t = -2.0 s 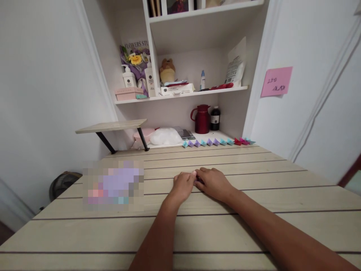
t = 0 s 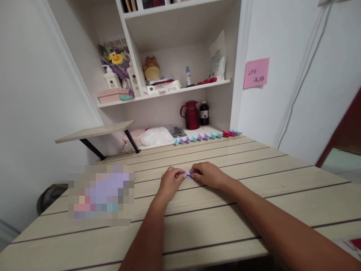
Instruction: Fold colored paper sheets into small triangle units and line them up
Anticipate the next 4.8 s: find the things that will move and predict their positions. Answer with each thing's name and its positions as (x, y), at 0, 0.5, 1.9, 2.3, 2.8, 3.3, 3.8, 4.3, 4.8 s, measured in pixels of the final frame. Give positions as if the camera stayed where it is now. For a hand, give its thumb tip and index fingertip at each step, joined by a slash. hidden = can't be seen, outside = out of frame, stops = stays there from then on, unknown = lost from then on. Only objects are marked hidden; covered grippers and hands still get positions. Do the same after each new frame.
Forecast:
folded purple paper: (188, 175) (189, 176) (188, 175) (188, 178) (191, 184) (190, 184) (189, 178) (188, 176) (192, 180)
left hand: (184, 175)/(186, 173) (186, 174)/(187, 179) (184, 167)/(186, 170) (186, 168)/(187, 169) (173, 170)/(175, 171) (186, 179)/(187, 178) (183, 176)/(184, 175) (183, 176)/(184, 174) (185, 184)/(188, 179)
right hand: (194, 175)/(192, 176) (192, 176)/(193, 175) (186, 175)/(183, 164) (187, 172)/(180, 170) (192, 177)/(186, 181) (193, 178)/(185, 174) (192, 173)/(191, 165) (192, 175)/(190, 172) (197, 179)/(191, 176)

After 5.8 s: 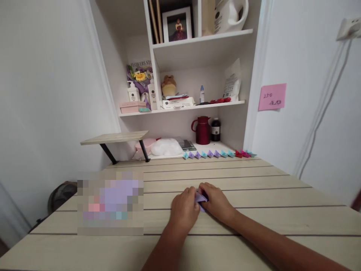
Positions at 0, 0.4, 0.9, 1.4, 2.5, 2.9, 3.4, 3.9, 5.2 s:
folded purple paper: (200, 199) (201, 199) (205, 204) (204, 207) (205, 204) (202, 205) (200, 201) (202, 190) (198, 190)
left hand: (194, 203)/(197, 199) (194, 201)/(196, 196) (197, 205)/(200, 204) (194, 207)/(201, 203) (196, 204)/(198, 204) (195, 208)/(195, 200) (191, 200)/(194, 188) (187, 181)/(188, 178) (202, 199)/(195, 181)
right hand: (204, 201)/(201, 198) (205, 198)/(199, 195) (213, 204)/(207, 198) (213, 205)/(206, 203) (210, 206)/(207, 202) (209, 206)/(202, 204) (210, 201)/(202, 199) (204, 191)/(207, 196) (203, 191)/(204, 195)

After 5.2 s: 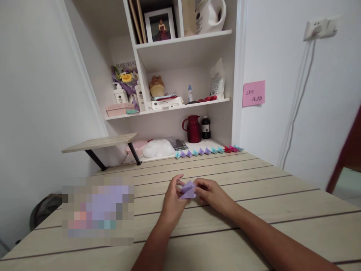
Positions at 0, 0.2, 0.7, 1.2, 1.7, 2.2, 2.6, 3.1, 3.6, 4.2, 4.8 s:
folded purple paper: (188, 190) (190, 189) (191, 189) (192, 194) (191, 192) (190, 194) (190, 195) (191, 199) (193, 191) (193, 206) (194, 211)
left hand: (193, 199)/(186, 181) (196, 200)/(192, 188) (191, 188)/(190, 190) (193, 193)/(190, 191) (192, 191)/(189, 192) (191, 191)/(189, 192) (190, 191)/(189, 191) (190, 190)/(189, 194) (182, 181)/(186, 181) (189, 197)/(185, 203) (189, 204)/(189, 204)
right hand: (193, 190)/(195, 194) (194, 188)/(197, 192) (192, 191)/(196, 193) (194, 185)/(190, 184) (192, 191)/(197, 189) (194, 187)/(195, 188) (193, 189)/(194, 192) (193, 190)/(195, 193) (195, 184)/(199, 189) (197, 196)/(197, 198) (202, 215)/(194, 206)

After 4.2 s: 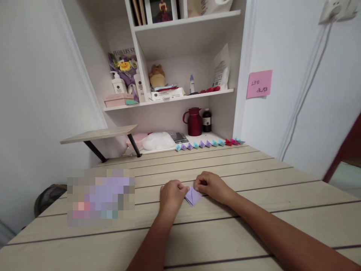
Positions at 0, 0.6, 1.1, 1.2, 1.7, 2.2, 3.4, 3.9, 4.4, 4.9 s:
folded purple paper: (193, 196) (194, 200) (195, 200) (195, 200) (192, 197) (191, 197) (193, 198) (194, 200) (194, 196) (191, 182)
left hand: (189, 188)/(185, 193) (190, 194)/(189, 194) (190, 200)/(192, 198) (190, 201)/(192, 197) (190, 196)/(189, 198) (184, 194)/(181, 197) (187, 195)/(181, 192) (188, 194)/(182, 189) (187, 185)/(186, 184) (190, 188)/(189, 190)
right hand: (197, 187)/(198, 188) (202, 204)/(194, 195) (201, 203)/(195, 199) (200, 204)/(194, 199) (195, 192)/(196, 195) (194, 191)/(196, 194) (192, 189)/(186, 185) (193, 195)/(192, 192) (194, 191)/(192, 190) (195, 182)/(191, 173)

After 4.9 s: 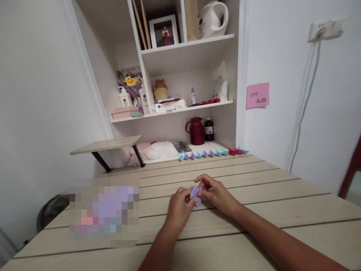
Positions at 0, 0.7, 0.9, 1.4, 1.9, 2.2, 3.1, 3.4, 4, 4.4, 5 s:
folded purple paper: (196, 194) (197, 197) (195, 190) (194, 186) (193, 188) (198, 191) (199, 201) (200, 202) (198, 200) stops
left hand: (195, 200)/(194, 203) (193, 194)/(194, 199) (193, 192)/(190, 188) (199, 191)/(198, 187) (194, 192)/(194, 191) (191, 196)/(195, 198) (196, 201)/(196, 205) (196, 200)/(194, 203) (198, 199)/(191, 202) (190, 195)/(185, 203) (190, 198)/(185, 194)
right hand: (200, 194)/(195, 185) (199, 191)/(200, 192) (199, 185)/(202, 188) (201, 182)/(204, 188) (199, 184)/(199, 185) (204, 193)/(199, 190) (203, 199)/(206, 205) (200, 197)/(206, 203) (203, 198)/(199, 196) (204, 200)/(196, 202) (204, 200)/(196, 202)

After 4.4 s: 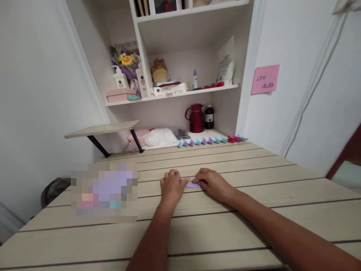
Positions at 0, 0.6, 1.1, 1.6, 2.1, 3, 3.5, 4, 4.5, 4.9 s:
folded purple paper: (192, 184) (193, 185) (194, 187) (195, 186) (194, 180) (193, 173) (192, 172) (192, 173) (192, 172) (191, 170)
left hand: (187, 178)/(182, 185) (187, 181)/(182, 177) (191, 180)/(186, 182) (189, 186)/(181, 185) (188, 186)/(183, 179) (185, 183)/(186, 178) (184, 176)/(186, 176) (187, 179)/(185, 175) (189, 179)/(189, 178) (187, 177)/(185, 171)
right hand: (201, 183)/(193, 184) (200, 182)/(193, 184) (199, 184)/(194, 185) (199, 186)/(194, 186) (199, 188)/(196, 178) (200, 177)/(203, 176) (201, 176)/(203, 175) (200, 177)/(202, 176) (199, 177)/(202, 176) (199, 174)/(202, 174)

